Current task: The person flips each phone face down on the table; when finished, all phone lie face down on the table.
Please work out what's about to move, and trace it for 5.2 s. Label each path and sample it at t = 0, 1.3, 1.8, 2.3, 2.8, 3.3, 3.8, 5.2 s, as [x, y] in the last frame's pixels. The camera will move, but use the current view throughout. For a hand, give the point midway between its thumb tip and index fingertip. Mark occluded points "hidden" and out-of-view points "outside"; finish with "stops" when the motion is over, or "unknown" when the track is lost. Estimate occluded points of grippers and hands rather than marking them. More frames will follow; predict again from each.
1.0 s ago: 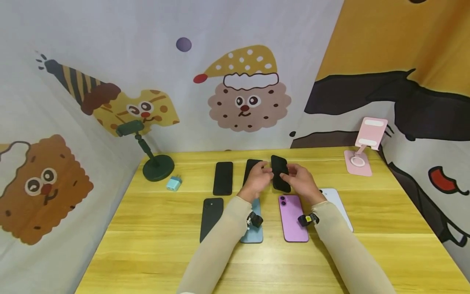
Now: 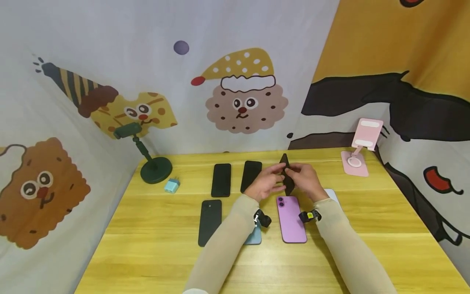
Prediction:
left hand: [287, 170] [280, 172] [280, 174] [280, 174] [279, 174] [268, 170] [246, 169] [252, 168]
right hand: [288, 167] [295, 166] [295, 168] [294, 170] [296, 170] [286, 165] [269, 164] [256, 167]

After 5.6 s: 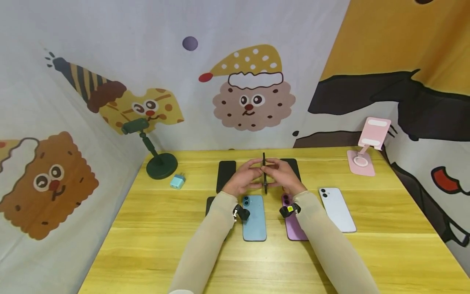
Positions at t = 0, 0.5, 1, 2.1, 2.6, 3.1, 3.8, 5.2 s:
left hand: [264, 167] [267, 166] [259, 166] [256, 171] [256, 171] [255, 171] [239, 168] [217, 169]
right hand: [265, 163] [272, 164] [272, 161] [272, 166] [270, 169] [271, 169] [262, 166] [234, 168]

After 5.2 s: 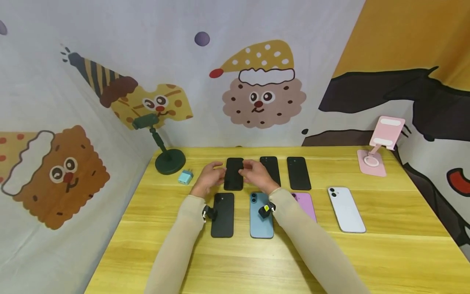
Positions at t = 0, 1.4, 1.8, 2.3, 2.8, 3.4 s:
black smartphone: [234, 174] [240, 170] [244, 171] [243, 168] [240, 168] [239, 173]
left hand: [225, 166] [240, 160] [244, 164] [239, 165] [234, 164] [233, 168]

